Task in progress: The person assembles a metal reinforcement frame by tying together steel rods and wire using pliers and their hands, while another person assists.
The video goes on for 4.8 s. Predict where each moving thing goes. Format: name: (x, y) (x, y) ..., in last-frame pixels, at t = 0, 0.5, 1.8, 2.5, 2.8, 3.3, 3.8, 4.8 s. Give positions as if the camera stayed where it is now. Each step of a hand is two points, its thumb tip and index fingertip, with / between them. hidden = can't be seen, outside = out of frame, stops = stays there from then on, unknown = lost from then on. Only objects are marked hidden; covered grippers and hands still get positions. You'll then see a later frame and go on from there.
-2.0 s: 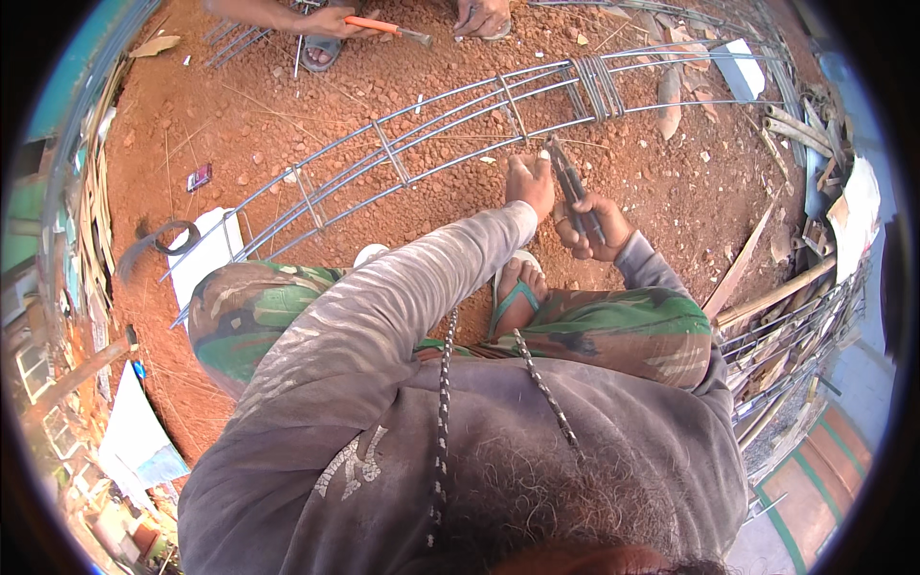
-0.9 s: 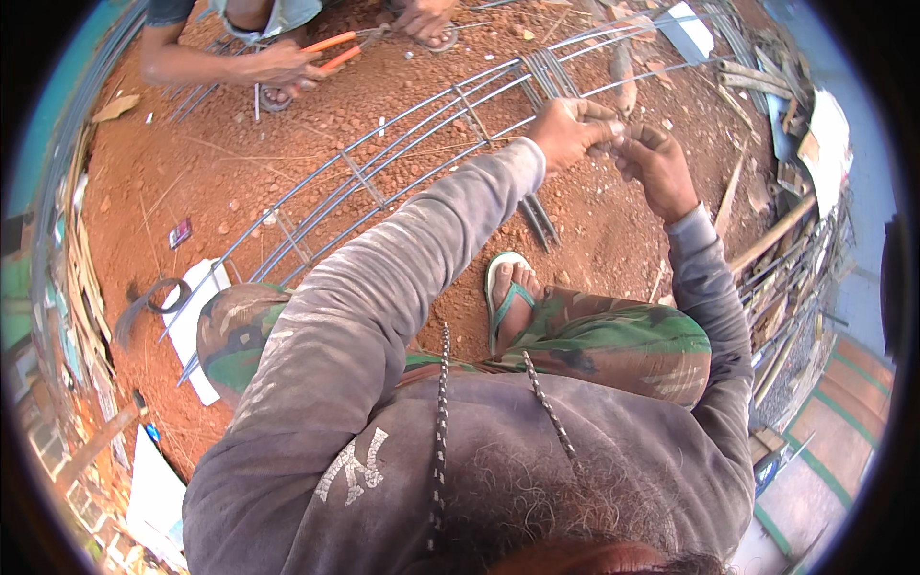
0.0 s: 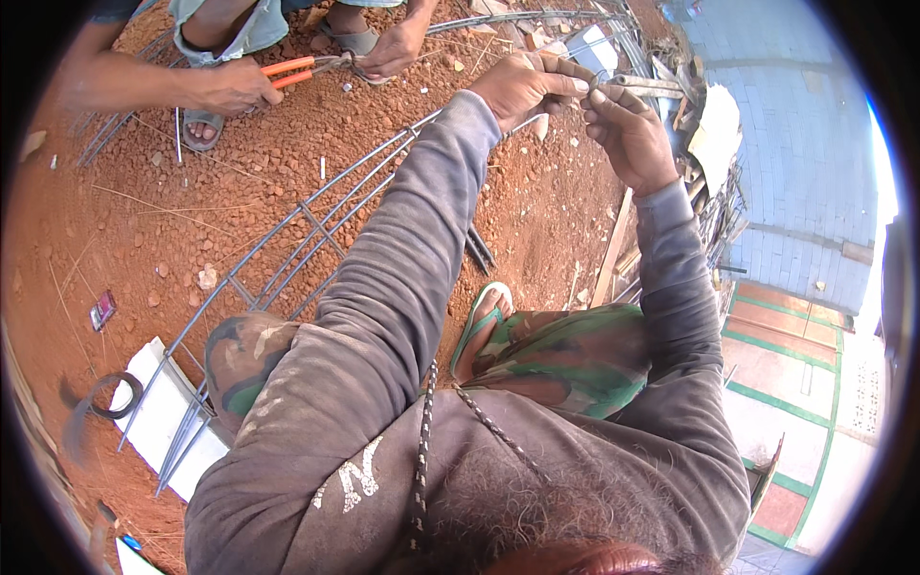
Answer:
thin tie wire: (586, 91) (556, 83) (600, 90) (552, 108) (542, 102) hidden hidden hidden
bunch of steel stirrups: (474, 105) (474, 105) (474, 105) (474, 105) (474, 105) (474, 105) (485, 115) (444, 122)
left hand: (582, 83)/(588, 81) (557, 78)/(561, 80) (600, 90)/(599, 96) (546, 98)/(555, 106) (535, 94)/(546, 98) (503, 75)/(514, 74) (461, 69)/(461, 70) (463, 131)/(455, 135)
right hand: (602, 92)/(590, 90) (566, 87)/(559, 84) (615, 100)/(605, 96) (630, 115)/(620, 109) (602, 138)/(592, 138) (575, 82)/(579, 55) (516, 126)/(506, 140) (466, 129)/(459, 125)

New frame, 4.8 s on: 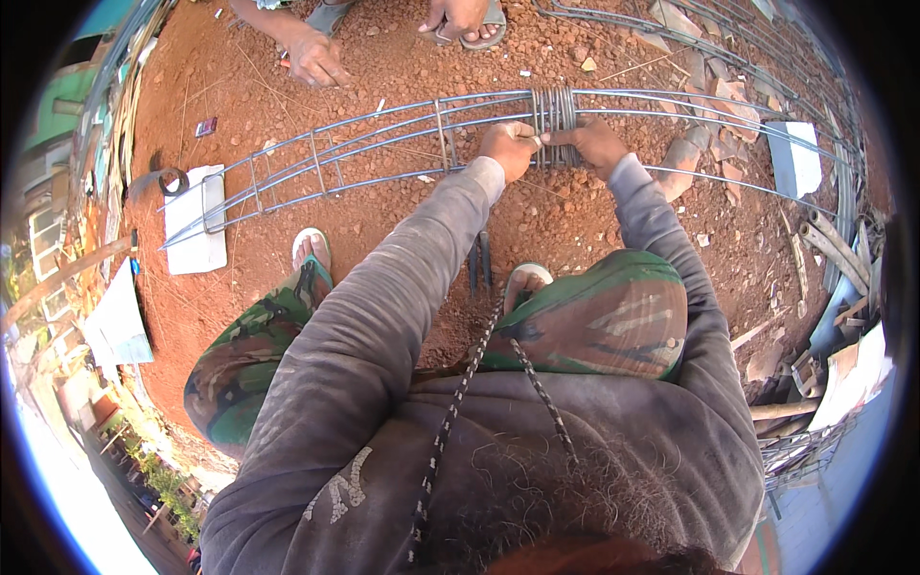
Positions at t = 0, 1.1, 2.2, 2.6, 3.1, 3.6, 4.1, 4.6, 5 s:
bunch of steel stirrups: (556, 125) (641, 129) (645, 135) (645, 135) (645, 135) (640, 139) (711, 154) (718, 155) (710, 150)
rectangular steel stirrup: (545, 124) (546, 128) (552, 132) (552, 123) (553, 140) stops
long steel rod frame: (446, 135) (446, 135) (501, 127) (518, 114) (470, 160) stops
right hand: (548, 138)/(549, 131) (637, 131)/(640, 134) (708, 107)/(704, 99) (720, 106)/(714, 101) (679, 146)/(673, 142) (654, 135)/(649, 139) (727, 161)/(729, 162) (643, 139)/(661, 150) (674, 146)/(683, 162)

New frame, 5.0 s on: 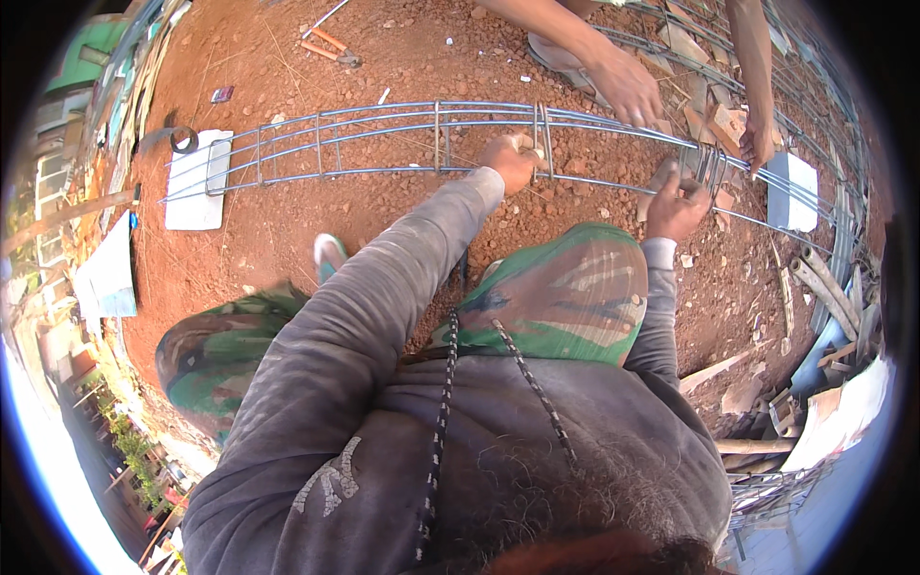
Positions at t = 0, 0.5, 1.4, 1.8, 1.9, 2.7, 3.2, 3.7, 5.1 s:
rectangular steel stirrup: (536, 138) (560, 133) (568, 141) (568, 140) (571, 142) (569, 136) (570, 137) (574, 143) (572, 135)
rectangular steel stirrup: (548, 141) (562, 145) (635, 165) stops
left hand: (542, 153)/(538, 155) (557, 154)/(556, 154) (567, 159)/(562, 157) (575, 156)/(569, 158) (574, 159)/(570, 160) (568, 180)/(559, 156) (571, 178)/(560, 175) stops
right hand: (669, 165)/(677, 183) (575, 155)/(575, 155) (597, 217)/(590, 224) (575, 220)/(572, 219) (570, 226)/(567, 223) (575, 229)/(568, 226) (571, 239)/(565, 233) (563, 238)/(559, 231) (571, 196)/(566, 188)

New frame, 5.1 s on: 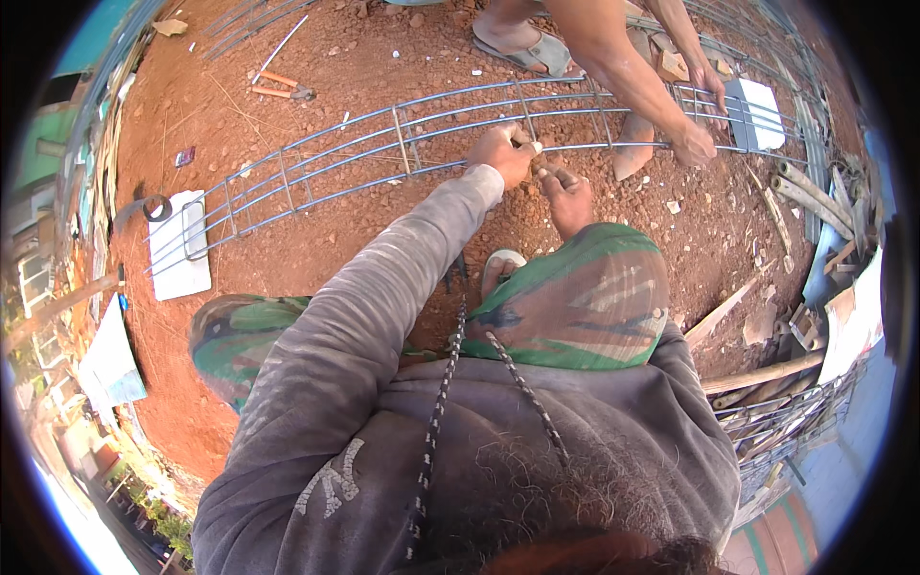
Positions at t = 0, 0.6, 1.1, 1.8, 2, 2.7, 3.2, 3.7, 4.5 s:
dark metal pliers: (457, 269) (457, 269) (457, 269) (457, 269) (457, 269) (457, 269) (450, 244) (463, 234) (600, 169)
thin tie wire: (536, 152) (544, 142) (538, 141) (543, 154) (542, 154) (548, 145) (491, 148) (528, 134) (548, 134)
left hand: (539, 148)/(522, 150) (540, 141)/(524, 143) (540, 147)/(526, 145) (536, 152)/(535, 148) (535, 155)/(544, 147) (537, 145)/(542, 139) (493, 154)/(492, 144) (534, 126)/(510, 130) (550, 129)/(527, 129)
right hand: (541, 172)/(535, 167) (557, 144)/(555, 142) (545, 134)/(544, 131) (557, 165)/(555, 161) (555, 169)/(554, 162) (568, 140)/(553, 163) (450, 246)/(467, 236) (492, 233)/(495, 218) (604, 172)/(606, 175)

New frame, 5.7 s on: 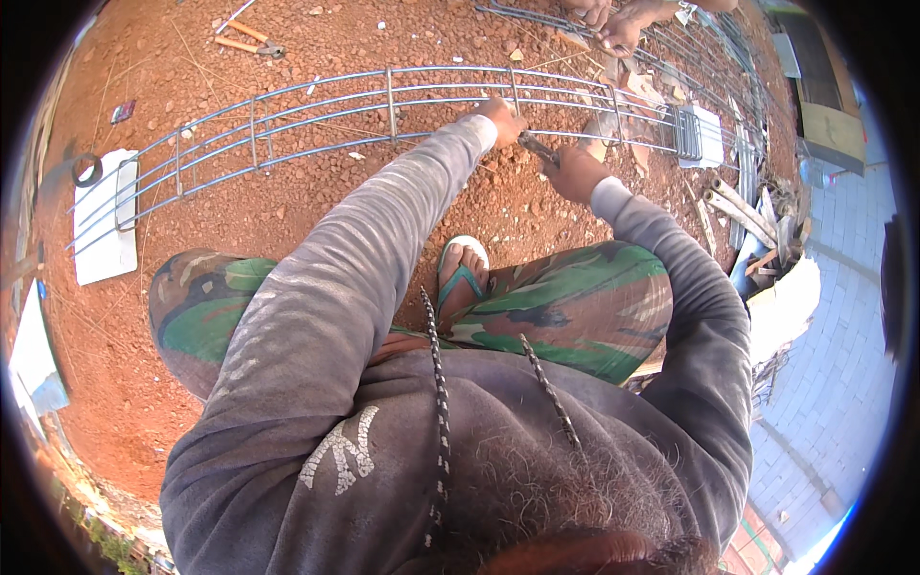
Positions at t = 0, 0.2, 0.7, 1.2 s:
dark metal pliers: (549, 158) (561, 187) (562, 186) (562, 165)
right hand: (554, 180)/(563, 179) (538, 189)/(547, 195) (557, 168)/(566, 196) (559, 185)/(587, 173)

